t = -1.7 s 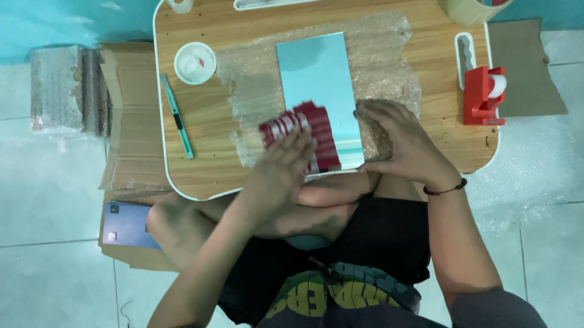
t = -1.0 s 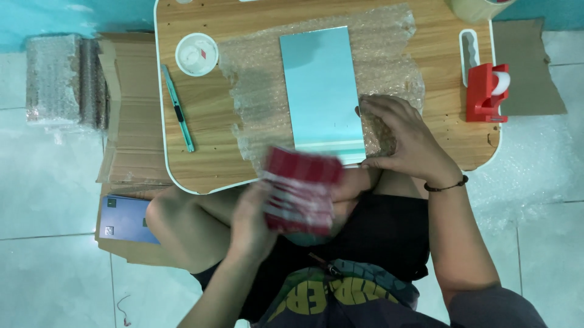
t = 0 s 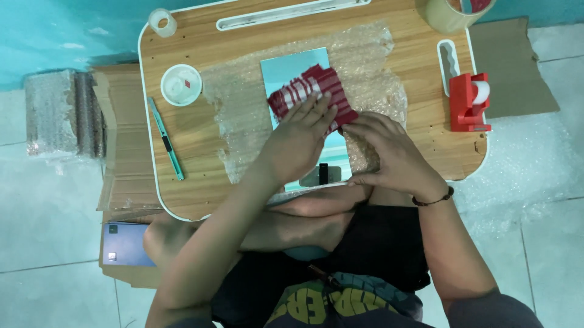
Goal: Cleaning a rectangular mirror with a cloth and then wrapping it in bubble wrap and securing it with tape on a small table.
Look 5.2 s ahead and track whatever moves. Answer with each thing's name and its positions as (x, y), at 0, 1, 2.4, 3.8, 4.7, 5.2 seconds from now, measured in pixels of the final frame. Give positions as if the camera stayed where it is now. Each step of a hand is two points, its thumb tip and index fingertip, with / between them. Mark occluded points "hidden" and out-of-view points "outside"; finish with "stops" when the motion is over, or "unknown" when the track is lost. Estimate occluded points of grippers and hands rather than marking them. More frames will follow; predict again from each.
red and white checked cloth: (310, 98) (309, 72) (302, 87) (316, 146) (311, 126) (316, 175)
left hand: (323, 136)/(331, 107) (336, 95)/(333, 63) (325, 109)/(327, 77) (347, 173)/(346, 137) (341, 148)/(339, 116) (346, 199)/(352, 174)
right hand: (350, 185)/(344, 127) (347, 186)/(346, 131) (355, 178)/(355, 138) (362, 162)/(358, 136) (379, 152)/(358, 136) (379, 150)/(360, 135)

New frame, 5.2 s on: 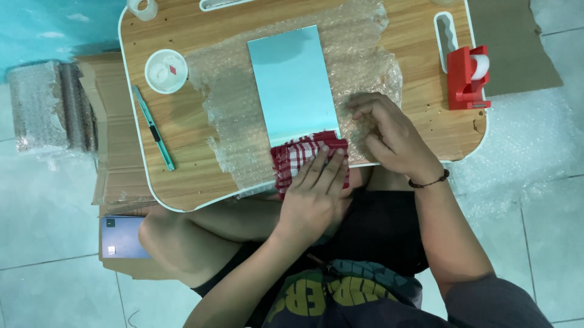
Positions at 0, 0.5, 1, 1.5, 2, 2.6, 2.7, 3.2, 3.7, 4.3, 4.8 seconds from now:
red and white checked cloth: (309, 162) (307, 158) (306, 152) (310, 151) (311, 148) (312, 149) (309, 156) (294, 118) (298, 164) (302, 152) (294, 70)
left hand: (341, 185)/(347, 159) (343, 172)/(343, 147) (341, 160)/(337, 137) (343, 161)/(339, 135) (343, 156)/(339, 129) (342, 157)/(339, 131) (343, 168)/(341, 141) (326, 132)/(323, 98) (343, 195)/(333, 153) (354, 190)/(334, 141) (326, 92)/(320, 57)

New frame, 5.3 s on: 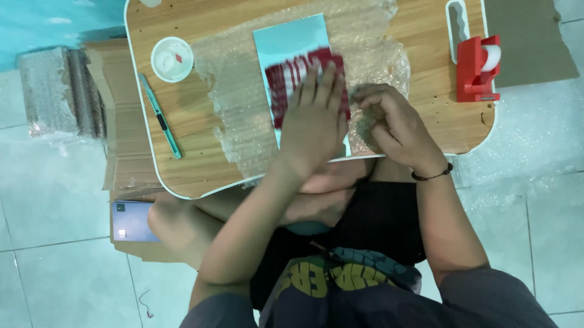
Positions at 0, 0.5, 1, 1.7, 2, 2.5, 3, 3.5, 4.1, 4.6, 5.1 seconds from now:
red and white checked cloth: (307, 88) (298, 62) (300, 66) (303, 65) (304, 45) (306, 66) (305, 79) (305, 51) (305, 80) (300, 65) (299, 55)
left hand: (345, 115)/(336, 75) (320, 77)/(318, 42) (319, 82)/(320, 48) (321, 80)/(320, 45) (322, 49)/(319, 22) (327, 79)/(322, 44) (325, 92)/(325, 58) (326, 56)/(324, 25) (333, 89)/(327, 61) (328, 72)/(325, 44) (327, 59)/(324, 32)

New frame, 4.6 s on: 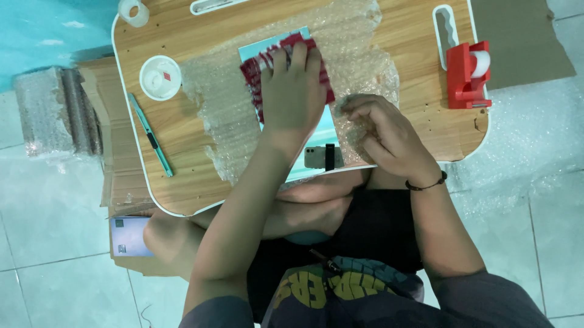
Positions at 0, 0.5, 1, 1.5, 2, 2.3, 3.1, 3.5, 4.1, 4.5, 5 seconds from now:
red and white checked cloth: (287, 75) (286, 64) (290, 95) (282, 55) (289, 100) (282, 60) (292, 98) (281, 54) (279, 85) (276, 60) (281, 115)
left hand: (315, 80)/(310, 52) (314, 67)/(309, 40) (321, 101)/(317, 72) (309, 51)/(306, 25) (313, 108)/(320, 83) (307, 58)/(308, 34) (315, 101)/(318, 82) (302, 58)/(306, 37) (307, 103)/(297, 65) (302, 80)/(289, 41) (307, 136)/(295, 98)

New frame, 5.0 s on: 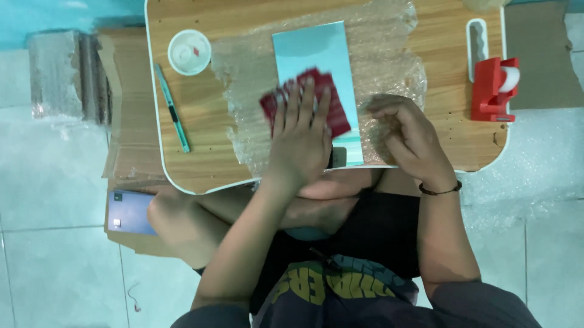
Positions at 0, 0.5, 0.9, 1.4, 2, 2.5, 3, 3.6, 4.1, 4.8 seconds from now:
red and white checked cloth: (305, 107) (298, 63) (333, 139) (346, 237) (318, 180) (285, 186) (304, 182) stops
rectangular mirror with blue back: (318, 97) (318, 97) (318, 97) (318, 97) (318, 97) (318, 97) (318, 97) (318, 97) (324, 96) (347, 81)
left hand: (329, 130)/(323, 91) (321, 87)/(316, 49) (351, 172)/(365, 136) (342, 220)/(338, 233) (312, 180)/(317, 176) (328, 187)/(330, 183) (269, 176)/(279, 174) (266, 125)/(285, 125) (273, 114)/(290, 125) (341, 94)/(335, 100)
right hand: (393, 137)/(377, 116) (392, 136)/(375, 118) (397, 132)/(377, 112) (400, 130)/(380, 115) (400, 129)/(382, 117) (373, 134)/(376, 125) (385, 135)/(381, 120) (383, 139)/(380, 120) (385, 137)/(383, 116) (400, 113)/(413, 92)

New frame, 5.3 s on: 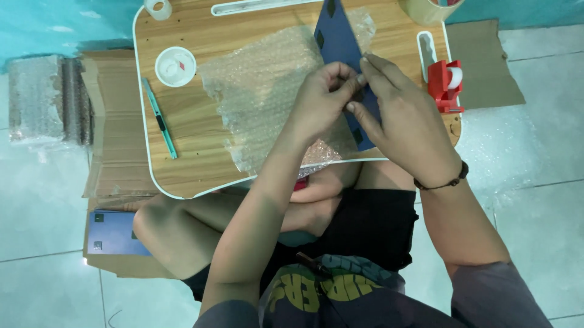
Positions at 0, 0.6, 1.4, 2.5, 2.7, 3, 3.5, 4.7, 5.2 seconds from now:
rectangular mirror with blue back: (347, 73) (360, 80) (376, 79) (319, 74) (320, 76) (318, 75) (318, 75) (316, 79) (317, 80)
bubble wrap sheet: (299, 95) (297, 97) (297, 102) (283, 85) stops
left hand: (363, 81)/(359, 89) (278, 150)/(255, 116) (269, 151)/(248, 115) (253, 131)/(236, 97) stops
right hand: (356, 106)/(367, 63) (347, 107)/(387, 53) (349, 102)/(395, 40) (288, 95)/(331, 39) (289, 94)/(332, 41) (287, 94)/(330, 43) (289, 95)/(332, 45) stops

